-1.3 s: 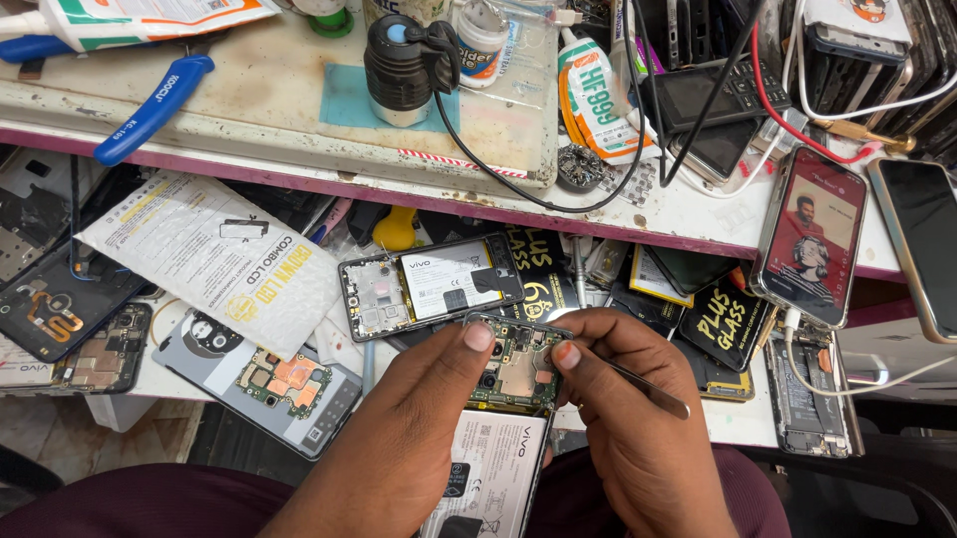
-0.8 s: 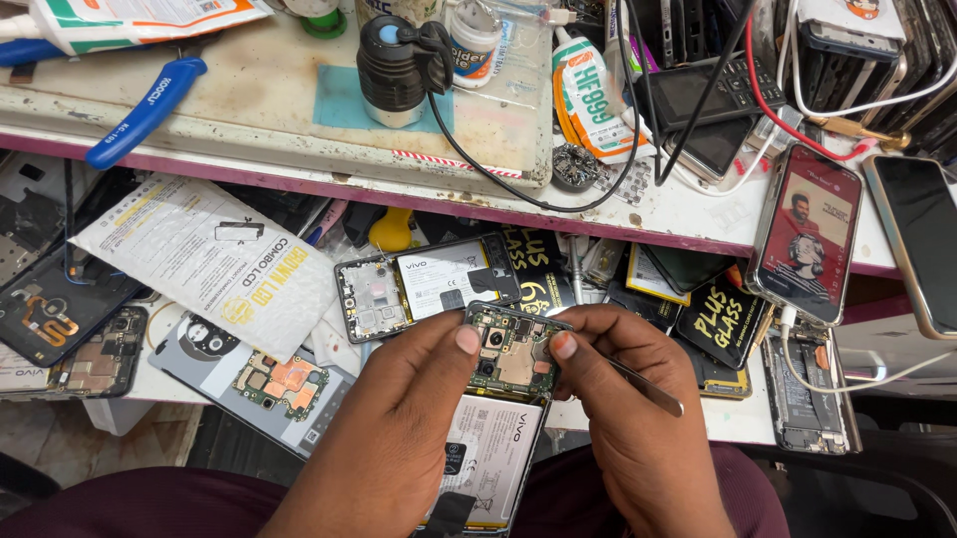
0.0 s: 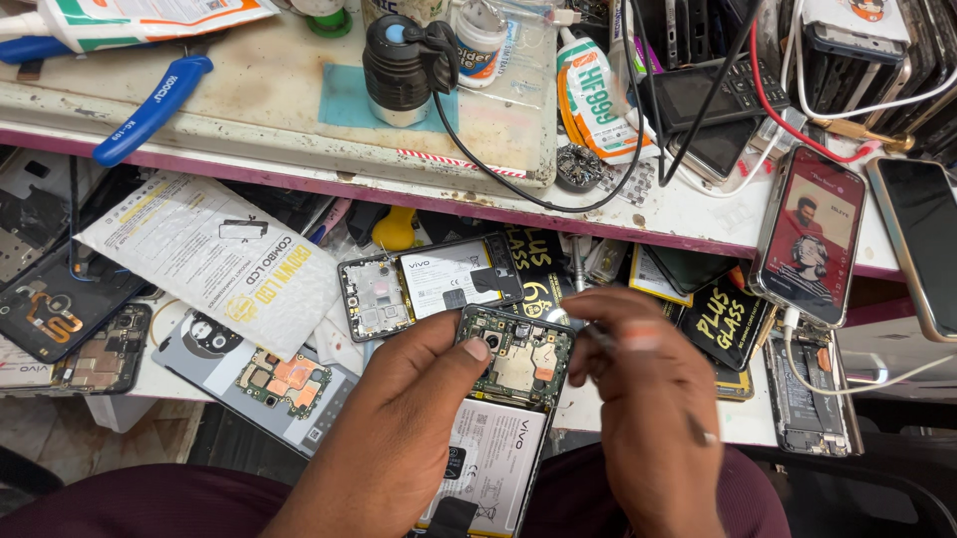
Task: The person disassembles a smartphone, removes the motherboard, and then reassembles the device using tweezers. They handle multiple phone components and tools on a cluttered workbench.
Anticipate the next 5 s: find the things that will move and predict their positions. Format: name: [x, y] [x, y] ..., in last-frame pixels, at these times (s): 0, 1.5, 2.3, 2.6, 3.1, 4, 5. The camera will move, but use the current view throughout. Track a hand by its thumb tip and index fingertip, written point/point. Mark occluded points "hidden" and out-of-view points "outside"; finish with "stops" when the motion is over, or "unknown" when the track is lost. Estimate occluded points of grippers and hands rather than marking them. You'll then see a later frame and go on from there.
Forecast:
opened Vivo smartphone with exposed motherboard: [490, 424] [494, 422] [495, 421] [494, 422] [500, 423] [509, 415] [526, 401]
curved metal tweezers: [646, 377] [620, 374] [622, 375] [622, 375] [710, 350] [638, 383] [617, 363]
left hand: [480, 343]/[517, 351] [474, 351]/[507, 354] [459, 350]/[476, 335] [469, 347]/[504, 348] [475, 346]/[505, 336] [487, 338]/[515, 363] [520, 359]/[524, 372]
right hand: [628, 328]/[581, 312] [562, 374]/[576, 362] [561, 377]/[575, 365] [561, 377]/[574, 365] [660, 345]/[663, 326] [561, 354]/[546, 344] [563, 358]/[561, 357]

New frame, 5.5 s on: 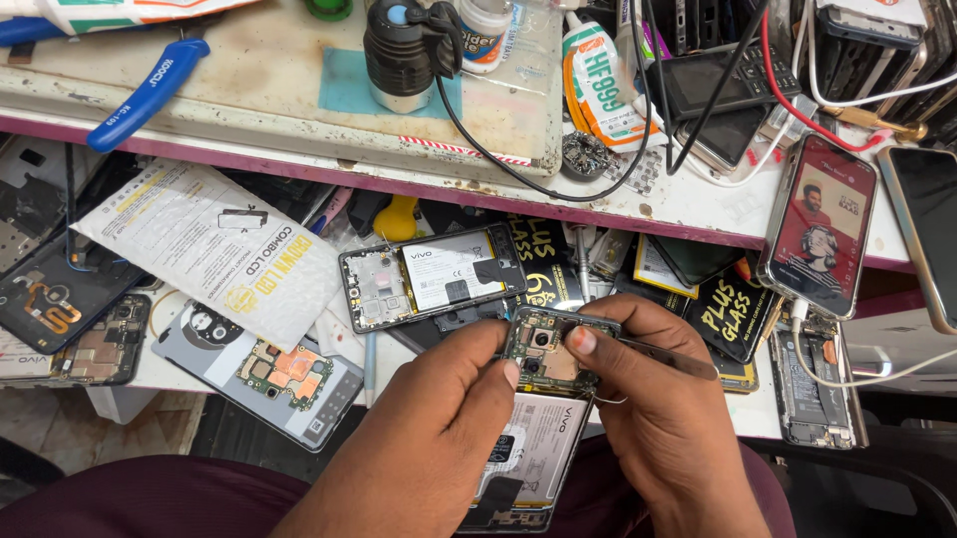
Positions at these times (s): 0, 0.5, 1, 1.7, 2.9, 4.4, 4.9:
opened Vivo smartphone with exposed motherboard: [538, 411] [517, 361] [548, 345] [565, 349] [580, 345] [560, 337] [545, 339]
curved metal tweezers: [658, 354] [632, 370] [637, 385] [653, 394] [665, 400] stops
left hand: [509, 379]/[515, 359] [483, 322]/[504, 312] [507, 366]/[512, 316] [524, 403]/[537, 324] [509, 394]/[545, 326] [490, 384]/[518, 316] [483, 371]/[500, 288]
right hand: [585, 335]/[580, 325] [550, 358]/[549, 306] [551, 357]/[570, 308] [562, 361]/[599, 308] [581, 354]/[602, 313] [590, 348]/[601, 298] [587, 353]/[593, 304]

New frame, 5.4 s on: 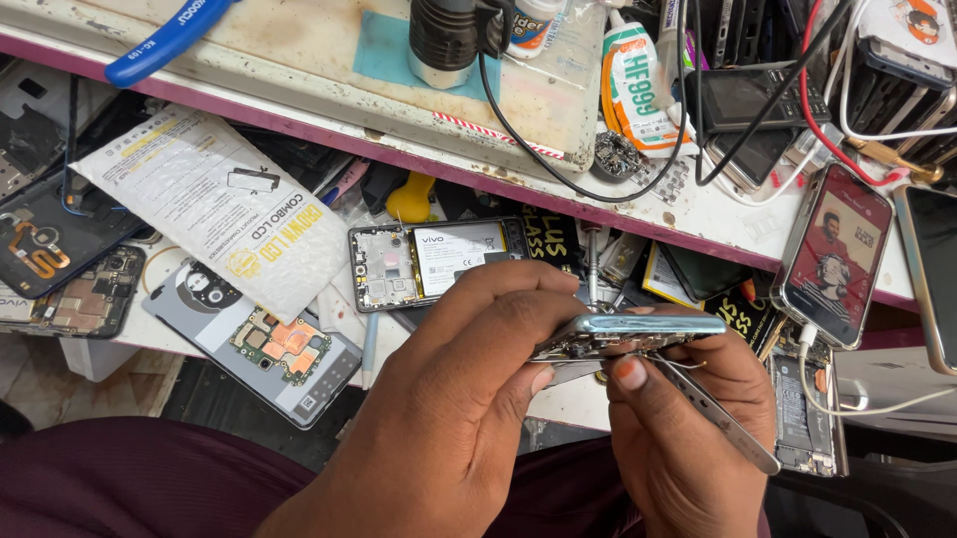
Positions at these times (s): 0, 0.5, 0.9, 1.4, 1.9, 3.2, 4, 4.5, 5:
opened Vivo smartphone with exposed motherboard: [613, 345] [611, 343] [611, 346] [581, 346] [476, 333] [478, 335] [467, 338] stops
curved metal tweezers: [713, 411] [716, 412] [715, 407] [712, 406] [685, 392] [642, 422] [622, 416] [629, 419] [607, 420]
left hand: [541, 373]/[581, 311] [535, 368]/[573, 302] [539, 373]/[579, 310] [563, 384]/[561, 282] [498, 305]/[506, 267] [530, 337]/[512, 282] [522, 341]/[496, 273] stops
right hand: [635, 366]/[651, 325] [631, 365]/[649, 327] [631, 366]/[647, 328] [623, 359]/[631, 325] [821, 416]/[656, 308] [585, 374]/[611, 385] [590, 390]/[608, 409] [595, 386]/[617, 395] [596, 394]/[596, 352]

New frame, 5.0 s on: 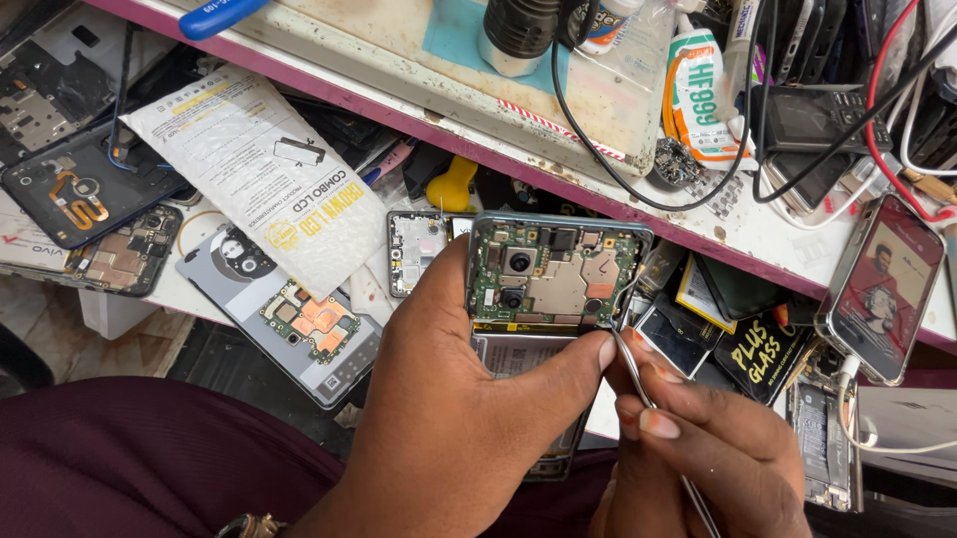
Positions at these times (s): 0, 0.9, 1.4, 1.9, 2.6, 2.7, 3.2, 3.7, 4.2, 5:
opened Vivo smartphone with exposed motherboard: [544, 335] [545, 328] [548, 327] [555, 328] [558, 339] [558, 339] [559, 343] stops
curved metal tweezers: [662, 433] [707, 433] [708, 433] [723, 432] [715, 435] [715, 436] [717, 439] [717, 441] [718, 440] [728, 441]
left hand: [605, 339]/[584, 266] [601, 344]/[579, 275] [608, 352]/[586, 282] [609, 348]/[588, 300] [610, 371]/[591, 324] [610, 369]/[586, 325] [608, 372]/[585, 319] [617, 375]/[583, 322] [613, 374]/[584, 323] [613, 373]/[597, 321]
right hand: [651, 406]/[657, 363] [673, 394]/[704, 406] [676, 395]/[690, 403] [688, 401]/[710, 404] [701, 410]/[731, 425] [697, 412]/[726, 426] [705, 420]/[729, 431] [711, 425]/[733, 426] [712, 437]/[731, 441] [748, 420]/[741, 400]

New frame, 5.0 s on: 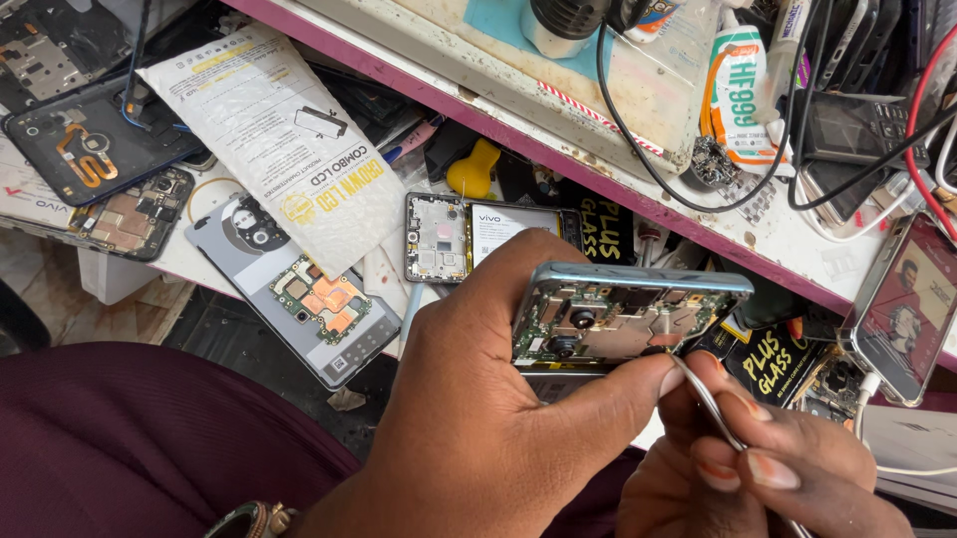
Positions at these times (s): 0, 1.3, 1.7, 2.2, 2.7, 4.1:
opened Vivo smartphone with exposed motherboard: [607, 341] [589, 346] [590, 349] [589, 357] [594, 360] [581, 344]
curved metal tweezers: [737, 444] [712, 444] [709, 446] [708, 449] [710, 448] [712, 441]
left hand: [662, 370]/[645, 316] [651, 374]/[629, 316] [652, 373]/[626, 325] [654, 383]/[625, 330] [652, 387]/[622, 340] [648, 374]/[617, 308]
right hand: [760, 424]/[753, 404] [734, 418]/[706, 385] [733, 423]/[721, 390] [745, 416]/[750, 389] [754, 421]/[770, 405] [732, 451]/[706, 395]

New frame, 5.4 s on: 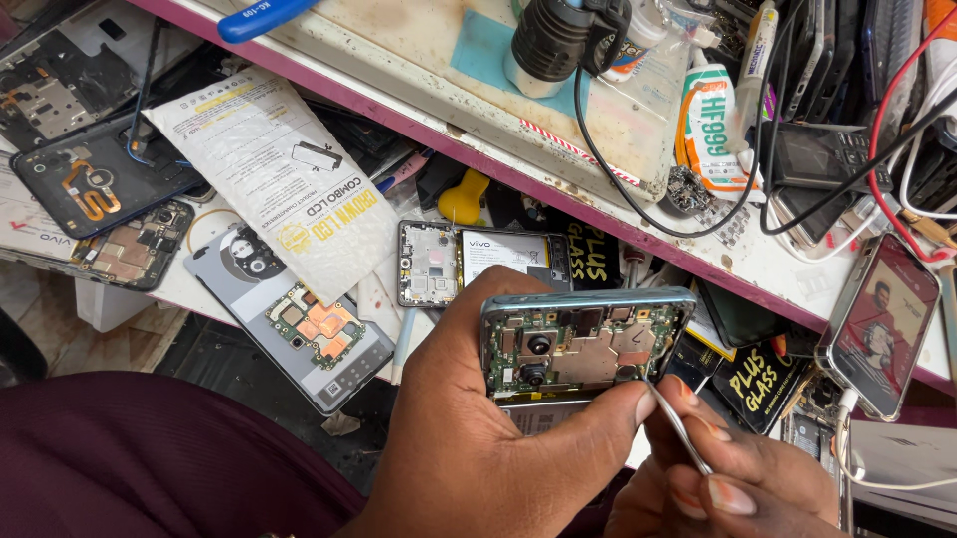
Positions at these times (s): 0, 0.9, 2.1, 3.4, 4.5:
curved metal tweezers: [697, 459] [724, 474] [693, 458] [682, 461] [721, 464]
left hand: [639, 401]/[606, 341] [637, 393]/[608, 340] [632, 378]/[599, 334] [637, 378]/[607, 347] [632, 380]/[583, 334]
right hand: [717, 450]/[721, 383] [692, 433]/[732, 444] [660, 430]/[687, 418] [654, 417]/[686, 415] [705, 444]/[711, 420]

